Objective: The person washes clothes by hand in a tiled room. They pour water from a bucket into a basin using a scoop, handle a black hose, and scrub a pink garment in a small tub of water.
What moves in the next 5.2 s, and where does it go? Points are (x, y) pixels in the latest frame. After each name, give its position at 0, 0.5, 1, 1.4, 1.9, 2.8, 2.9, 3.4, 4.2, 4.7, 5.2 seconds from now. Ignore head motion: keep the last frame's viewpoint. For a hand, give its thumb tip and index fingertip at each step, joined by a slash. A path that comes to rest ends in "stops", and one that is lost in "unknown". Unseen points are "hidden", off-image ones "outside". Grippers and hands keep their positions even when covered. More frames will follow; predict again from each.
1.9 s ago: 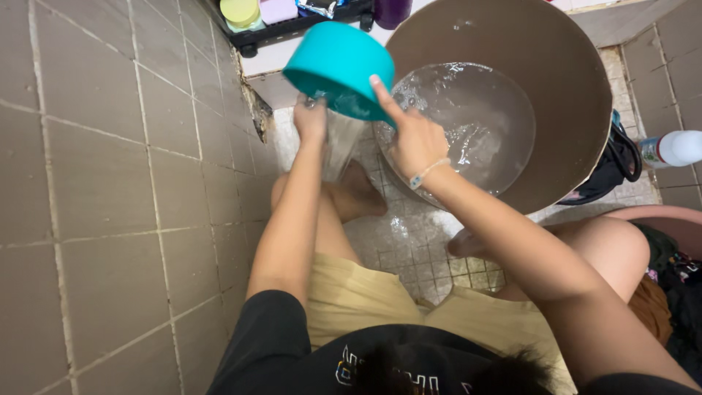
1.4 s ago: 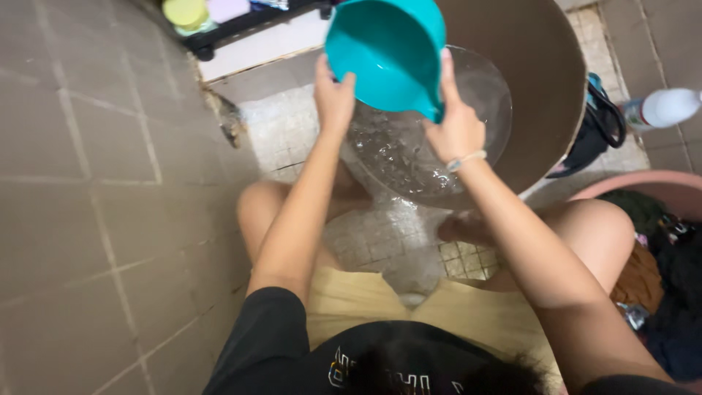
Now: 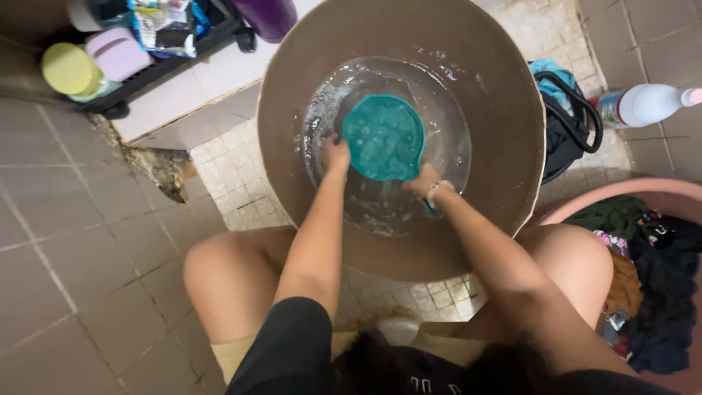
teal plastic water scoop: (384, 137) (333, 112) (246, 123) (195, 166) (407, 94) (386, 143) (378, 135) (286, 100) (187, 187) (444, 112) (408, 151)
left hand: (344, 143)/(334, 135) (291, 110)/(279, 96) (230, 142)/(219, 137) (207, 152)/(208, 144) (351, 119)/(334, 101) (345, 133)/(332, 122) (340, 134)/(328, 122) (252, 124)/(229, 109) (234, 154)/(220, 141) (340, 128)/(331, 113) (357, 142)/(349, 132)
right hand: (402, 186)/(408, 181) (370, 189)/(372, 186) (291, 197)/(307, 171) (301, 203)/(292, 183) (435, 149)/(451, 128) (402, 182)/(410, 176) (400, 184)/(405, 180) (335, 185)/(339, 180) (284, 193)/(276, 179) (447, 165)/(466, 150) (416, 185)/(424, 185)

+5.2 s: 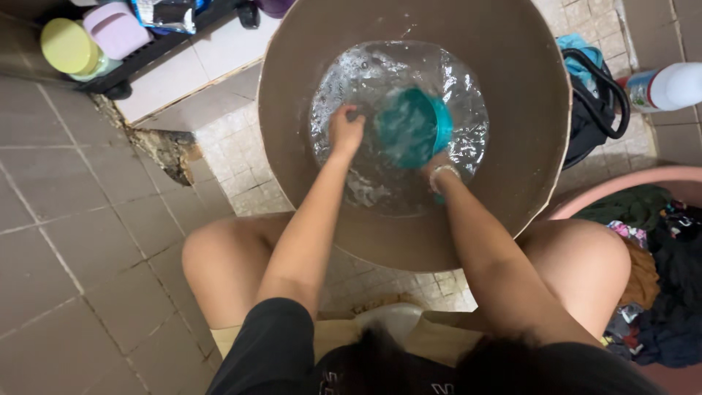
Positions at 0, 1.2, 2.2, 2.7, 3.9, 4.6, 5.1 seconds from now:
teal plastic water scoop: (414, 128) (265, 106) (446, 99) (419, 134) (240, 118) (173, 118) (468, 99)
left hand: (361, 117)/(353, 107) (253, 122)/(241, 103) (365, 115)/(346, 95) (362, 126)/(345, 111) (239, 151)/(226, 139) (269, 139)/(259, 128) (375, 126)/(369, 106)
right hand: (421, 164)/(429, 164) (318, 178)/(324, 176) (463, 137)/(479, 127) (429, 164)/(439, 159) (279, 188)/(291, 159) (274, 168)/(278, 140) (471, 147)/(489, 137)

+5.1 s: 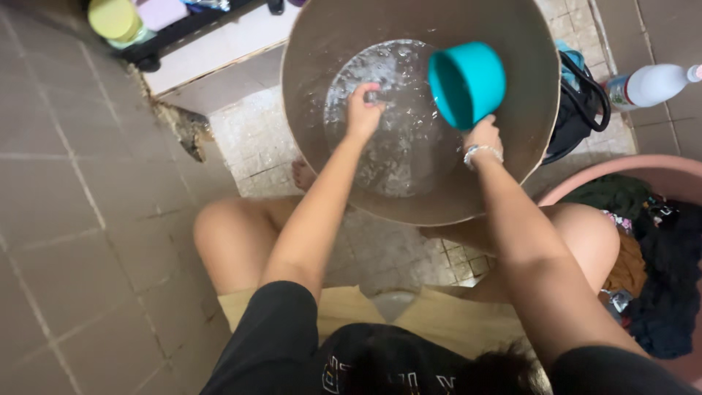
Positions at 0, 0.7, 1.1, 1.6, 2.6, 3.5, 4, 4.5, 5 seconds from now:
teal plastic water scoop: (467, 84) (396, 133) (352, 102) (272, 84) (363, 62) (414, 125) (373, 121) (288, 96) (224, 97)
left hand: (380, 106)/(375, 88) (375, 108)/(367, 95) (295, 87)/(289, 64) (266, 125)/(268, 122) (310, 115)/(308, 100) (388, 120)/(381, 104) (352, 99)/(347, 83) (246, 114)/(230, 94) (253, 136)/(233, 127)
right hand: (470, 131)/(486, 121) (410, 176)/(416, 175) (377, 168)/(383, 170) (305, 163)/(305, 130) (388, 121)/(402, 91) (429, 159)/(436, 150) (401, 169)/(403, 170) (342, 177)/(343, 166) (286, 160)/(287, 127)

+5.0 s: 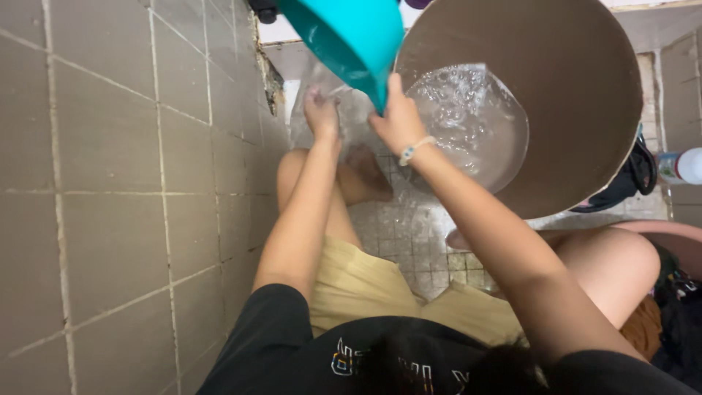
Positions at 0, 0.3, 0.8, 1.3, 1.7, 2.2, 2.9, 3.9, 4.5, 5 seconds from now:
teal plastic water scoop: (346, 38) (342, 45) (510, 103) (485, 131) (460, 113) (436, 79) (338, 47) (519, 102) (493, 111) (468, 92)
left hand: (334, 98)/(317, 86) (353, 78)/(348, 67) (448, 91)/(451, 70) (440, 105)/(439, 88) (439, 101)/(434, 84) (379, 86)/(373, 67) (328, 111)/(330, 110) (445, 118)/(448, 105) (433, 114)/(430, 103) (431, 105)/(428, 91)
right hand: (375, 113)/(389, 81) (395, 113)/(411, 83) (506, 143)/(528, 139) (477, 164)/(494, 160) (454, 154)/(457, 162) (440, 134)/(447, 143) (353, 99)/(363, 85) (516, 145)/(557, 105) (480, 152)/(511, 121) (464, 142)/(476, 129)

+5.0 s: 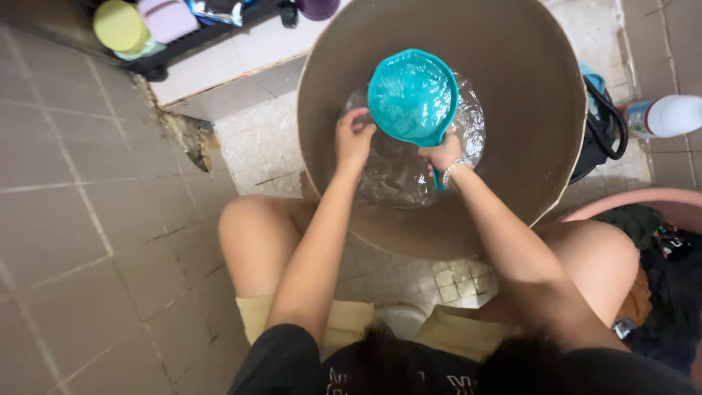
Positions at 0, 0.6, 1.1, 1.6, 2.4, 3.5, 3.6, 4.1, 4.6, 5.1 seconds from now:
teal plastic water scoop: (412, 97) (281, 76) (185, 106) (377, 71) (451, 105) (361, 123) (357, 113) (313, 114) (248, 138) (457, 114)
left hand: (372, 126)/(365, 110) (295, 131)/(294, 118) (249, 143)/(260, 149) (346, 125)/(343, 105) (392, 136)/(388, 116) (313, 145)/(309, 129) (300, 148)/(295, 133) (301, 150)/(290, 131) (298, 132)/(301, 128) (388, 129)/(389, 111)
right hand: (419, 152)/(429, 133) (305, 139)/(322, 87) (266, 149)/(256, 95) (399, 129)/(424, 87) (446, 147)/(474, 110) (389, 183)/(391, 143) (382, 184)/(385, 139) (337, 180)/(373, 111) (336, 184)/(316, 146) (455, 162)/(490, 113)

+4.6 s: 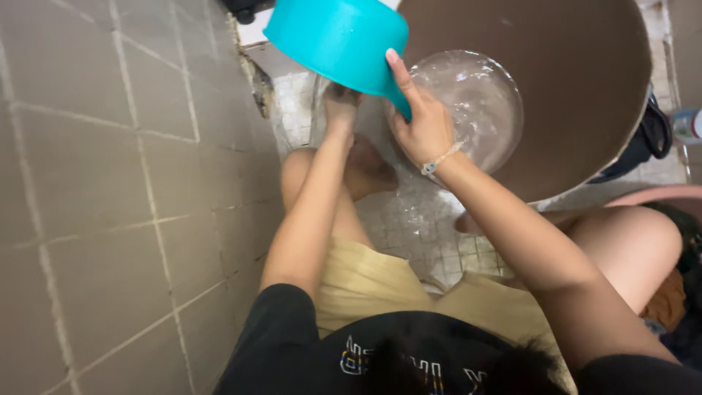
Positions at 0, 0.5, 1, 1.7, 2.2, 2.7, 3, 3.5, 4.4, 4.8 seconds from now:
teal plastic water scoop: (336, 42) (506, 85) (500, 104) (434, 112) (424, 65) (386, 33) (339, 42) (504, 58) (461, 113) (429, 121)
left hand: (355, 79)/(358, 77) (439, 90)/(442, 73) (427, 102)/(430, 90) (421, 95)/(424, 84) (360, 81)/(361, 61) (342, 99)/(338, 85) (345, 92)/(344, 86) (412, 82)/(419, 66) (452, 73)/(455, 58) (442, 71)/(442, 55)
right hand: (400, 108)/(401, 49) (497, 133)/(540, 85) (506, 137)/(525, 103) (446, 149)/(467, 118) (439, 128)/(453, 91) (411, 103)/(450, 28) (392, 111)/(395, 48) (504, 123)/(542, 63) (466, 154)/(481, 121) (438, 152)/(464, 114)

